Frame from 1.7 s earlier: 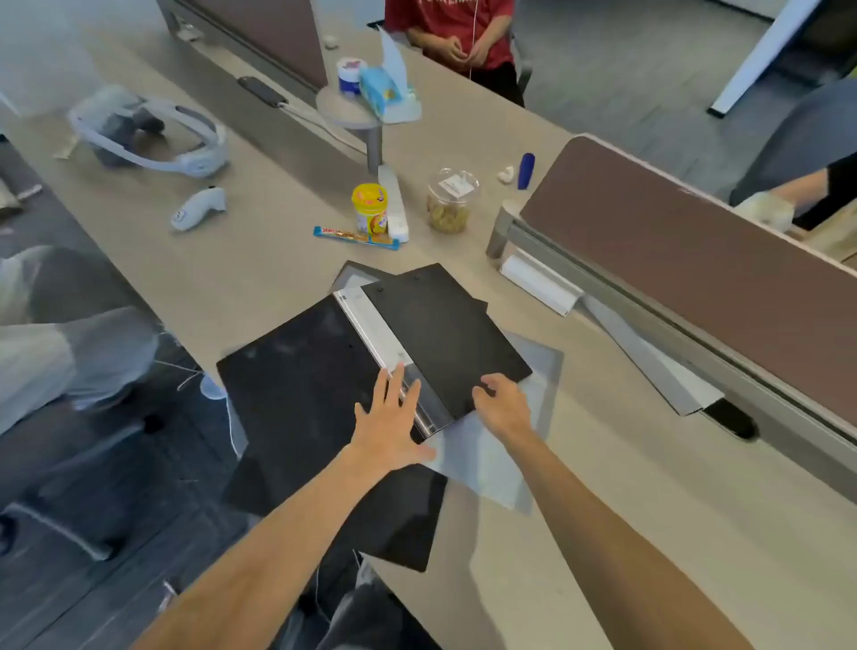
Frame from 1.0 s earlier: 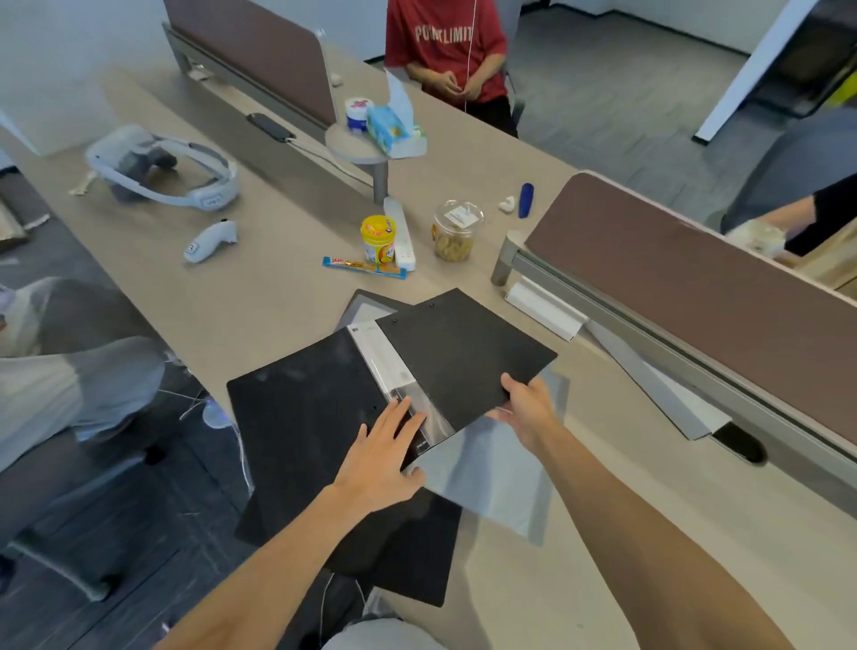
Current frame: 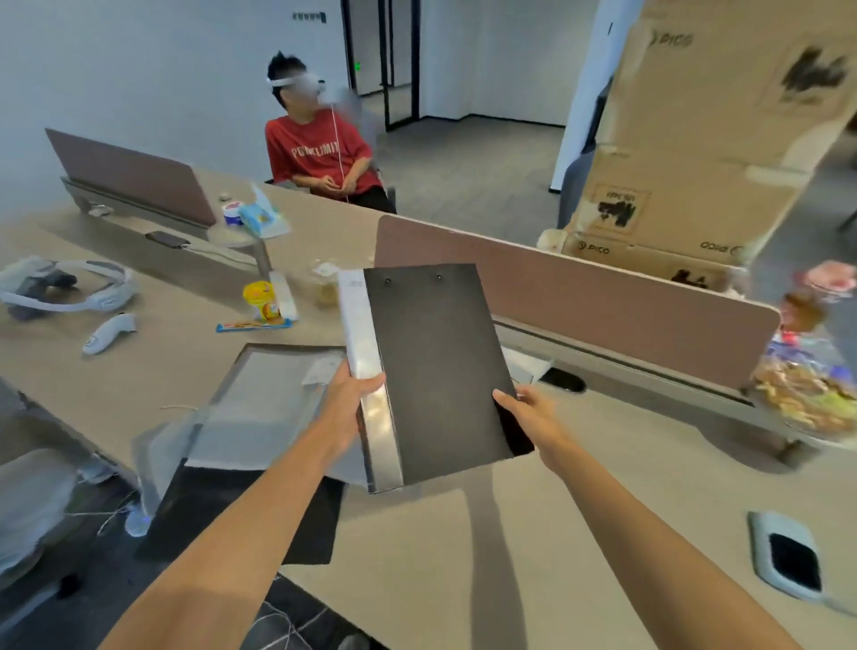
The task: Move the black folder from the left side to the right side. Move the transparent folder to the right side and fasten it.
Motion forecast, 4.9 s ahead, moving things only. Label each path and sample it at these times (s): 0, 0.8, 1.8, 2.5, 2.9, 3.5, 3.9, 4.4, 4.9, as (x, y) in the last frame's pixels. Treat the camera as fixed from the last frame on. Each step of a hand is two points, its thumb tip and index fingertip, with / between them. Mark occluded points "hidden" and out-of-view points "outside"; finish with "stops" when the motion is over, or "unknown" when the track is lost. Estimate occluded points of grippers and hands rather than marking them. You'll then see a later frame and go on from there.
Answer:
black folder with white spine: (431, 375) (570, 527) (571, 516) stops
transparent folder with string clasp: (274, 409) (274, 409) (292, 371) (252, 356) (306, 299) (485, 367) (445, 440) (370, 428) (388, 411)
left hand: (388, 379)/(382, 362) (502, 499)/(513, 477) (308, 464)/(338, 424) (315, 454)/(328, 416) (295, 315)/(309, 334) (429, 378)/(432, 362) (401, 461)/(399, 436) (402, 477)/(412, 452) (430, 509)/(435, 451)
right hand: (495, 393)/(492, 395) (621, 559)/(623, 541) (415, 445)/(410, 446) (402, 394)/(401, 380) (418, 338)/(417, 320) (532, 395)/(536, 390) (520, 481)/(519, 488) (495, 488)/(491, 494) (454, 486)/(458, 476)

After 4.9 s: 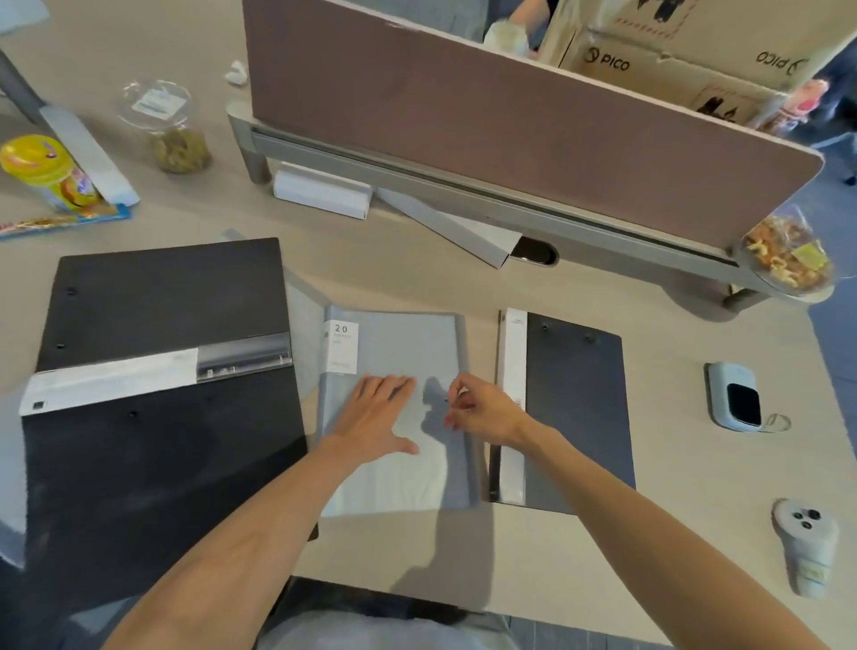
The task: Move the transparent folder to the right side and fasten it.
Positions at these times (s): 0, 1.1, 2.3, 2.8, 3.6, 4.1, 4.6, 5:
transparent folder with string clasp: (398, 411) (395, 408) (395, 411) (395, 410) (395, 410) (388, 414) (478, 412) (561, 419)
left hand: (421, 445)/(410, 373) (421, 440)/(407, 362) (421, 442)/(408, 365) (420, 441)/(408, 364) (419, 440)/(407, 367) (351, 403)/(325, 365) (427, 366)/(414, 342) (507, 392)/(504, 359)
right hand: (450, 418)/(453, 406) (462, 412)/(459, 409) (464, 395)/(464, 396) (478, 427)/(460, 408) (450, 410)/(454, 412) (473, 399)/(464, 388) (551, 395)/(543, 386) (626, 408)/(625, 414)

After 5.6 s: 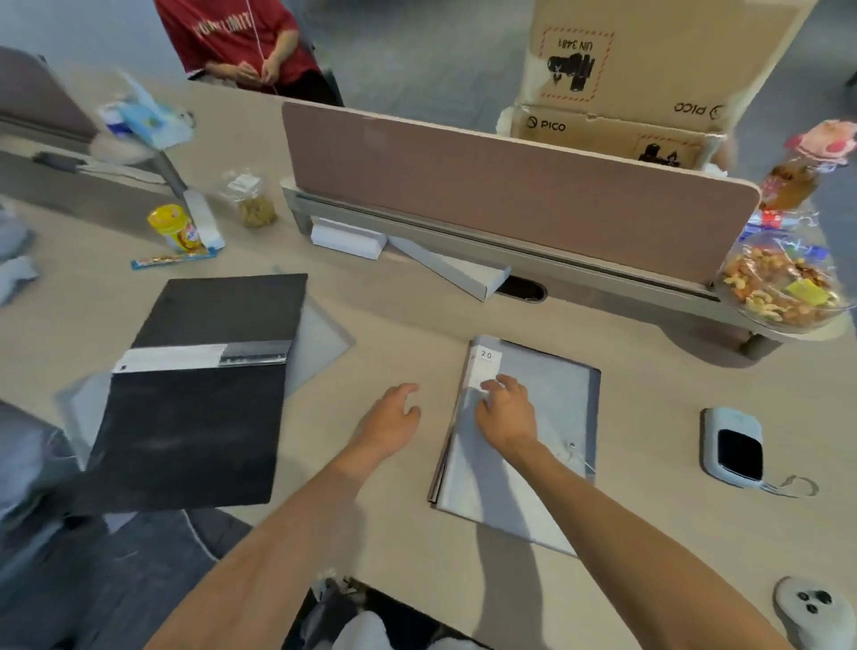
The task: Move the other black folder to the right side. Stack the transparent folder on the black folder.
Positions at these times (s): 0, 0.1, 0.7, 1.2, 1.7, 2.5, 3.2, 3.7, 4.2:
black folder with white spine: (204, 378) (204, 378) (204, 378) (206, 377) (185, 353) (308, 282) (370, 400) stops
left hand: (414, 410)/(418, 393) (381, 416)/(383, 398) (224, 377)/(228, 357) (229, 370)/(232, 342) (180, 348)/(166, 326) (283, 320)/(275, 305) (312, 370)/(325, 344) (429, 408)/(437, 391) (491, 406)/(480, 402)
right hand: (486, 401)/(485, 387) (444, 399)/(443, 388) (294, 347)/(299, 339) (274, 324)/(273, 329) (262, 305)/(255, 292) (391, 333)/(434, 320) (415, 400)/(431, 395) (519, 424)/(510, 426) (580, 435)/(582, 461)

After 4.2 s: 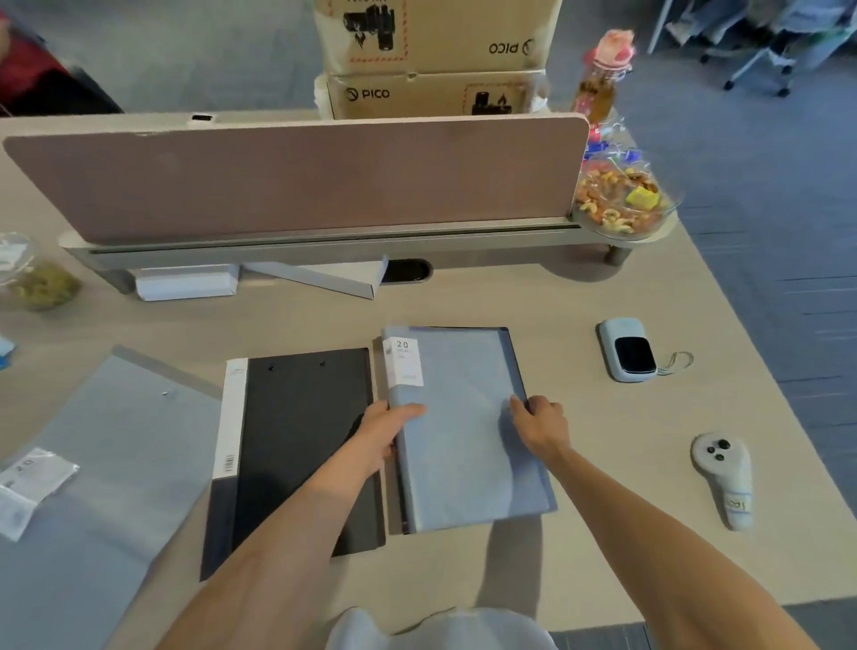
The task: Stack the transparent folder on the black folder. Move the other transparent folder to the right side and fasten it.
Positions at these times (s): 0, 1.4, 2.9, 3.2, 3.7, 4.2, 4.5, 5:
transparent folder with string clasp: (465, 426) (375, 444) (466, 418) stops
transparent folder with string clasp: (87, 503) (87, 503) (87, 503) (87, 503) (106, 514) (139, 505) (147, 388) (211, 320)
left hand: (425, 412)/(413, 409) (318, 439)/(323, 422) (173, 544)/(161, 484) (139, 550)/(163, 489) (136, 551)/(156, 492) (155, 560)/(182, 497) (140, 472)/(100, 435) (150, 411)/(143, 384)
right hand: (514, 399)/(523, 419) (429, 422)/(440, 421) (234, 448)/(233, 445) (231, 453)/(223, 461) (234, 435)/(246, 431) (235, 416)/(225, 406) (252, 357)/(241, 326) (333, 359)/(353, 344)

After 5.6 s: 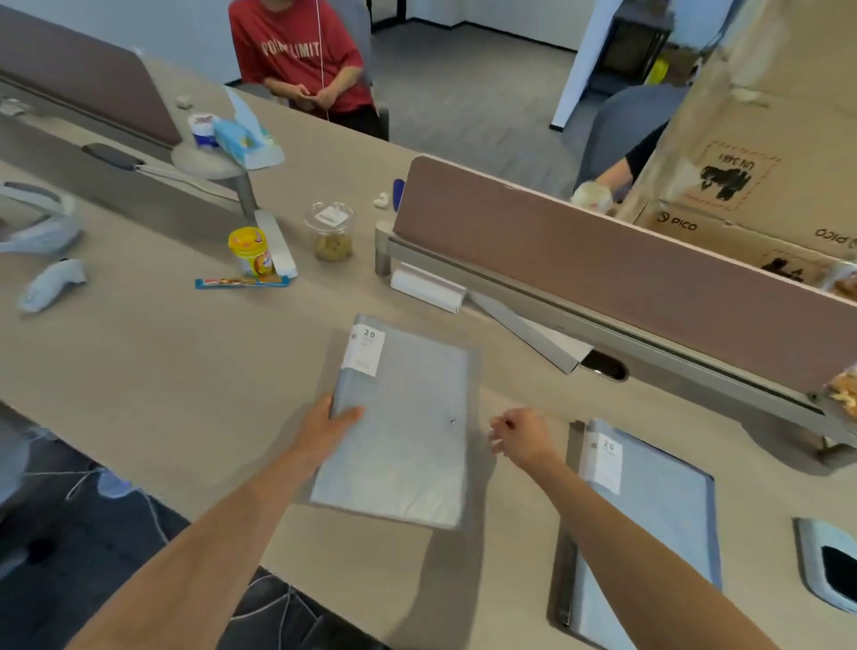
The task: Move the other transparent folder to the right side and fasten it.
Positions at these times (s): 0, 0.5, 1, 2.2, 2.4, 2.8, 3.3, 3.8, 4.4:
transparent folder with string clasp: (399, 423) (393, 434) (395, 438) (392, 439) (392, 438) (392, 437) (393, 436) (405, 441) (602, 511)
left hand: (363, 412)/(354, 409) (391, 450)/(394, 407) (395, 452)/(391, 399) (395, 450)/(390, 399) (396, 450)/(391, 399) (395, 450)/(391, 399) (382, 432)/(375, 397) (368, 404)/(372, 397) (567, 465)/(559, 429)
right hand: (499, 423)/(494, 438) (455, 454)/(448, 451) (419, 430)/(414, 431) (455, 443)/(463, 438) (453, 465)/(453, 463) (451, 463)/(442, 454) (449, 452)/(446, 458) (467, 441)/(459, 449) (697, 536)/(702, 523)

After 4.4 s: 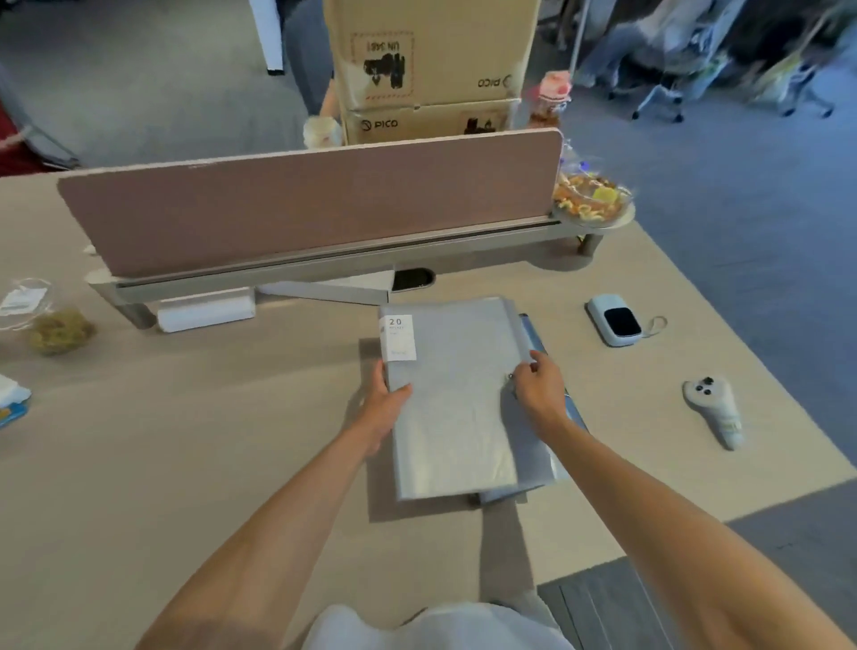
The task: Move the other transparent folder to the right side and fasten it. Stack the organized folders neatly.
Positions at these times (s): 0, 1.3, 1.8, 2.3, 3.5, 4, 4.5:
black folder with white spine: hidden hidden (504, 268) (512, 236) hidden hidden hidden
transparent folder with string clasp: (542, 375) (494, 217) (484, 284) (498, 258) hidden hidden hidden
black folder with white spine: hidden hidden (507, 258) (515, 226) hidden hidden hidden
transparent folder with string clasp: (462, 399) (512, 324) (505, 330) (505, 323) (552, 354) (557, 355) (559, 354)
left hand: (412, 387)/(393, 361) (482, 335)/(445, 315) (467, 340)/(437, 309) (471, 342)/(434, 304) (540, 353)/(494, 354) (539, 352)/(496, 358) (545, 347)/(496, 355)
right hand: (525, 370)/(527, 356) (550, 310)/(574, 290) (546, 319)/(570, 288) (538, 346)/(566, 304) (599, 375)/(604, 344) (608, 373)/(615, 368) (611, 369)/(616, 365)

